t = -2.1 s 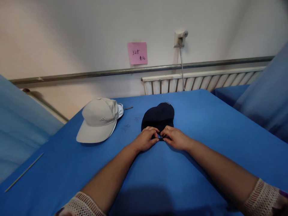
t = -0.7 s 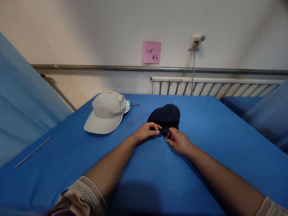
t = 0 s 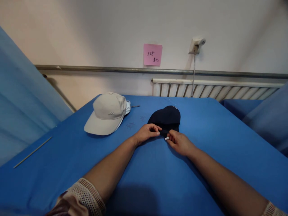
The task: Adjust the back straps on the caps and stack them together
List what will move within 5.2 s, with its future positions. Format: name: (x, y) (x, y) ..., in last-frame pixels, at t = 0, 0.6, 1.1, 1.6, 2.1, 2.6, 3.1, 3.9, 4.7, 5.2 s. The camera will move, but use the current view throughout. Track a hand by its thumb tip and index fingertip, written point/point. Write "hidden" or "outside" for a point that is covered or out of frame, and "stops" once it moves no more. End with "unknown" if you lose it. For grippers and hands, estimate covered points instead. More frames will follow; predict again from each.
left hand: (160, 134)/(158, 134) (161, 135)/(159, 134) (161, 132)/(158, 132) (163, 132)/(164, 125) (167, 138)/(166, 135) (168, 136)/(165, 136) (168, 138)/(166, 138) (167, 138)/(167, 139) (165, 140)/(168, 138) (164, 145)/(165, 146)
right hand: (168, 140)/(168, 140) (168, 141)/(167, 140) (169, 139)/(167, 137) (172, 134)/(170, 131) (169, 139)/(168, 135) (170, 136)/(168, 135) (169, 138)/(169, 137) (170, 140)/(169, 135) (171, 138)/(171, 134) (171, 138)/(171, 134)

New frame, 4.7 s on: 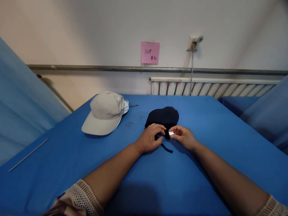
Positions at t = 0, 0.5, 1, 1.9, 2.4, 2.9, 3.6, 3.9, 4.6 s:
left hand: (164, 139)/(167, 137) (163, 143)/(164, 144) (163, 131)/(161, 132) (168, 135)/(165, 138) (167, 135)/(164, 139) (164, 140)/(163, 137) (161, 136)/(163, 134) (163, 137)/(163, 137) (156, 130)/(159, 127)

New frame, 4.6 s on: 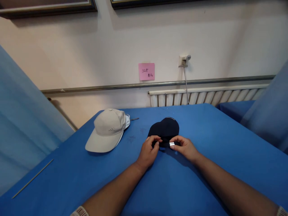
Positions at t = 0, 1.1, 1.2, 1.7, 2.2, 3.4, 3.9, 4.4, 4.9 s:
left hand: (159, 143)/(161, 139) (165, 149)/(167, 146) (167, 151)/(168, 145) (166, 148)/(166, 146) (166, 148)/(166, 146) (164, 145)/(163, 143) (166, 146)/(166, 145) (167, 147)/(167, 143) (167, 147)/(168, 143)
right hand: (170, 147)/(171, 143) (168, 150)/(168, 145) (168, 150)/(168, 145) (170, 141)/(170, 143) (170, 142)/(172, 144) (173, 140)/(173, 141) (170, 146)/(169, 141) stops

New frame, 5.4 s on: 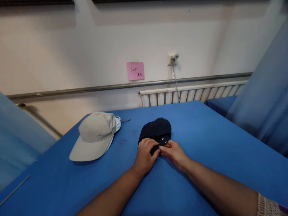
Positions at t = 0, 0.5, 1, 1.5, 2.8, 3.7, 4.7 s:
right hand: (159, 147)/(161, 144) (160, 147)/(161, 144) (162, 143)/(161, 145) (158, 147)/(160, 146) (162, 139)/(162, 144) (161, 145)/(159, 141) (161, 147)/(162, 143)

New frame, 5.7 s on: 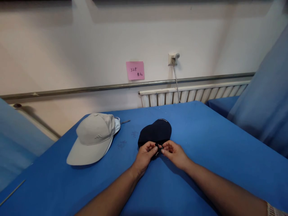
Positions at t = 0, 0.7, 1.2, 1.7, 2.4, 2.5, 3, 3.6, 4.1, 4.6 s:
left hand: (159, 147)/(159, 148) (159, 148)/(157, 150) (160, 149)/(159, 149) (161, 149)/(160, 151) (158, 146)/(156, 149) (158, 147)/(156, 150) (161, 148)/(159, 152) (159, 146)/(158, 151) (156, 144)/(156, 148) (160, 154)/(162, 146)
right hand: (161, 151)/(163, 148) (163, 148)/(163, 146) (162, 150)/(162, 147) (164, 150)/(163, 144) (163, 150)/(161, 144) (163, 151)/(159, 144) (164, 153)/(161, 149) (163, 152)/(161, 145) (166, 143)/(167, 148) (166, 143)/(171, 147)

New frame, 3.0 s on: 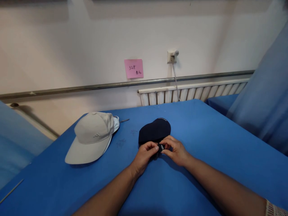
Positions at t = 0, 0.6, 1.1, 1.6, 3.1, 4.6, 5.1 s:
left hand: (159, 147)/(158, 150) (157, 145)/(157, 149) (155, 143)/(155, 147) (159, 152)/(160, 145) (161, 148)/(162, 146) (159, 146)/(159, 148) (158, 145)/(158, 147)
right hand: (162, 151)/(160, 147) (162, 150)/(160, 144) (165, 142)/(166, 146) (165, 142)/(170, 146) (164, 144)/(168, 144) (163, 145)/(167, 145) (163, 146)/(167, 146)

